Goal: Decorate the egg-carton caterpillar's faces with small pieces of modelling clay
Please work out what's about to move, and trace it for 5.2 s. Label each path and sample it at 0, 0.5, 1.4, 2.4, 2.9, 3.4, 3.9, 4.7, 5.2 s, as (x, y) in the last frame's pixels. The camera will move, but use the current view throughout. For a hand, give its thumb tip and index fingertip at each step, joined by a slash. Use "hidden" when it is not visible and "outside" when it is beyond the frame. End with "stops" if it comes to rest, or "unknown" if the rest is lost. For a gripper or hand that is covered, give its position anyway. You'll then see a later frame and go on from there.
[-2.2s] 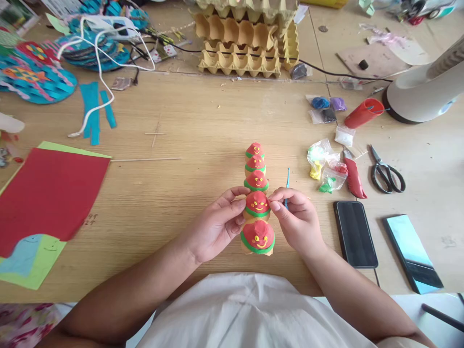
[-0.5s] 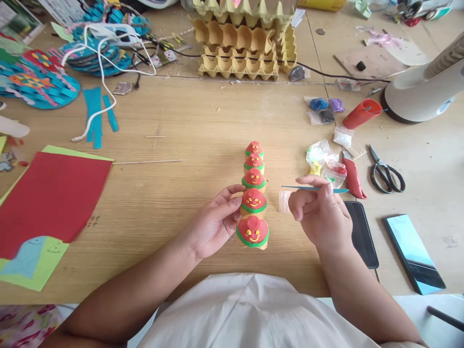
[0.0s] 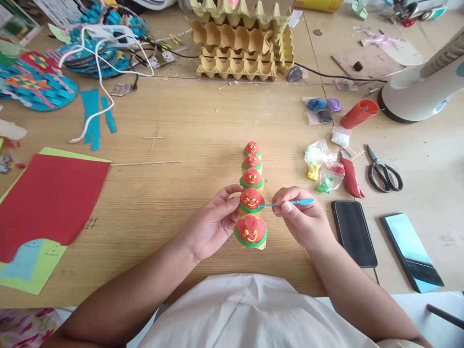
blue sculpting tool: (290, 203) (293, 206) (287, 204) (287, 204) (287, 203) (287, 203) (288, 204) (290, 219) (294, 210)
right hand: (282, 203)/(279, 206) (275, 206)/(276, 210) (271, 203)/(272, 207) (272, 204)/(273, 207) (272, 203)/(273, 207) (272, 203)/(274, 208) (273, 203)/(275, 207) (264, 217)/(266, 222) (272, 207)/(277, 214)

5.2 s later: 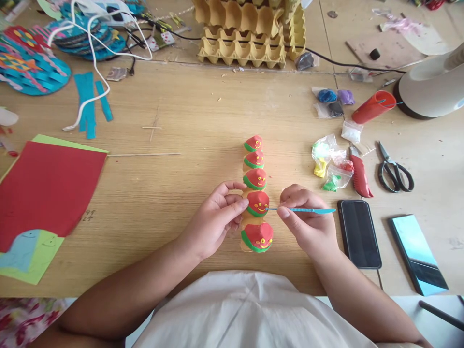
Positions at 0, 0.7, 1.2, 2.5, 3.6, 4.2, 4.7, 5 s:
blue sculpting tool: (302, 210) (298, 204) (302, 208) (296, 220) stops
right hand: (278, 206)/(283, 213) (277, 204)/(282, 210) (281, 208)/(285, 214) (270, 213)/(273, 219) stops

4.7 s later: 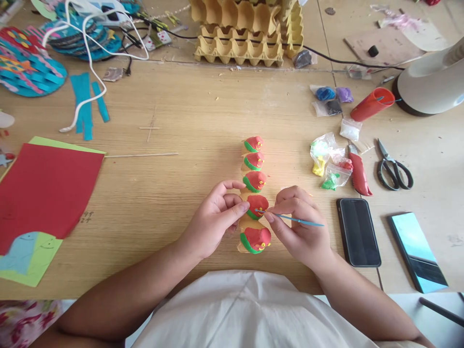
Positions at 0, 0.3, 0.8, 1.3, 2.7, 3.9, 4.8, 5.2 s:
egg-carton caterpillar with red faces: (254, 191) (254, 191) (254, 192) (252, 183) (248, 176) stops
blue sculpting tool: (293, 218) (293, 219) (295, 220) (301, 198) (323, 194) (284, 217) (280, 223) (283, 237)
small clear bag of orange clay: hidden hidden hidden hidden (297, 200) (259, 211) (256, 215) (258, 216)
left hand: (250, 201)/(243, 189) (249, 201)/(243, 189) (249, 201)/(243, 189) (244, 192)/(239, 184) (224, 182)/(231, 169) (247, 205)/(251, 206) (249, 207)/(251, 212) (254, 218)/(250, 226)
right hand: (268, 212)/(269, 217) (268, 211)/(269, 216) (267, 212)/(270, 218) (281, 194)/(285, 200) (304, 181)/(305, 180) (257, 222)/(257, 198) (256, 223)/(255, 201) (253, 234)/(266, 231)

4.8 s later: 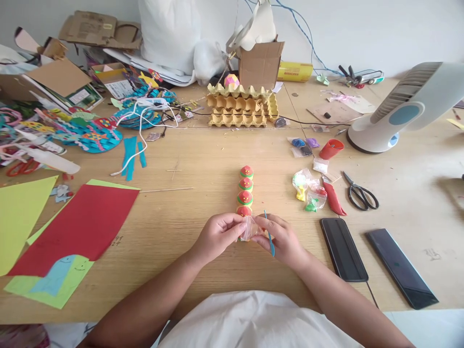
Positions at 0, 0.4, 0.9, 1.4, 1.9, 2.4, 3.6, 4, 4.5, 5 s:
blue sculpting tool: (270, 235) (273, 245) (273, 254) (282, 258) (284, 232) (282, 230) (279, 232) (278, 231) (281, 229) (278, 235)
left hand: (246, 223)/(248, 229) (250, 232)/(248, 239) (249, 242)/(250, 248) (244, 242)/(251, 242) (240, 222)/(235, 224) (248, 227)/(256, 229) (252, 232)/(256, 229) stops
right hand: (253, 237)/(251, 218) (251, 245)/(260, 243) (257, 241)/(262, 252) (259, 253)/(262, 250) (265, 229)/(262, 227) (264, 226)/(260, 228) (260, 234)/(261, 236) (260, 228)/(260, 231) (261, 228)/(261, 225) (257, 234)/(259, 235)

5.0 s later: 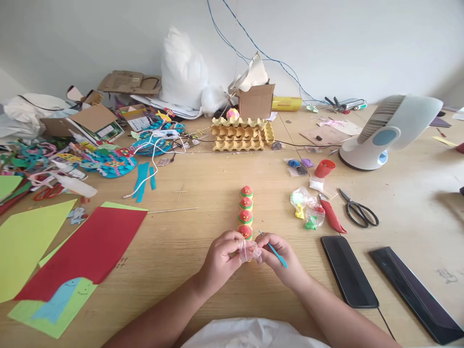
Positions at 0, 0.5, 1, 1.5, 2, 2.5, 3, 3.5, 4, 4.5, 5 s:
blue sculpting tool: (276, 252) (278, 255) (272, 256) (274, 255) (274, 253) (274, 253) (277, 246) (277, 247) (281, 254) (280, 253) (287, 242)
small clear bag of orange clay: (250, 251) (249, 253) (250, 255) (250, 255) (249, 254) (250, 253) (254, 242) (254, 240) (250, 239) (254, 248) (272, 234)
left hand: (253, 251)/(256, 247) (253, 253)/(256, 249) (252, 254)/(256, 251) (252, 258)/(259, 252) (251, 254)/(255, 251) (249, 254)/(253, 250) (244, 245)/(248, 245) (244, 248)/(239, 223) (241, 241)/(232, 225) (250, 254)/(245, 230) (243, 243)/(241, 225)
right hand: (255, 252)/(258, 253) (256, 250)/(260, 255) (253, 253)/(252, 259) (255, 256)/(256, 259) (255, 252)/(256, 256) (256, 251)/(255, 258) (261, 239)/(259, 245) (261, 240)/(257, 243) (264, 240)/(262, 247) (260, 245)/(261, 251) (269, 234)/(270, 240)

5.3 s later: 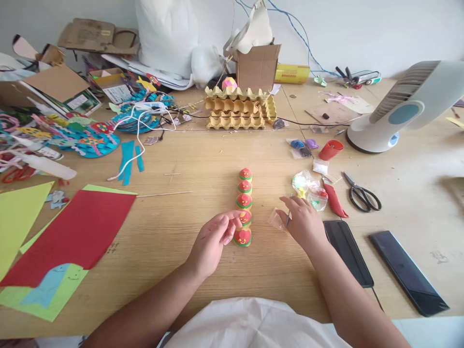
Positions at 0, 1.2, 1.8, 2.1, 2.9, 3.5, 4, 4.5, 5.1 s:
blue sculpting tool: (289, 218) (286, 253) (289, 247) (280, 251) (277, 246) (283, 246) (280, 245) (285, 238) (281, 233)
tiny piece of orange clay: (239, 218) (261, 233) (262, 233) (259, 229) (259, 227) (255, 235) (254, 238) (253, 230) (253, 229)
left hand: (227, 216)/(241, 216) (234, 215)/(262, 236) (236, 219)/(260, 233) (232, 215)/(258, 227) (230, 214)/(261, 228) (251, 244)/(257, 232) (248, 241)/(256, 238) (246, 236)/(257, 228) (246, 236)/(256, 229)
right hand: (280, 208)/(280, 201) (266, 241)/(264, 240) (265, 234)/(264, 235) (264, 238)/(257, 229) (263, 233)/(256, 218) (258, 234)/(258, 249) (254, 242)/(253, 245) (264, 226)/(257, 238) (263, 230)/(264, 237)

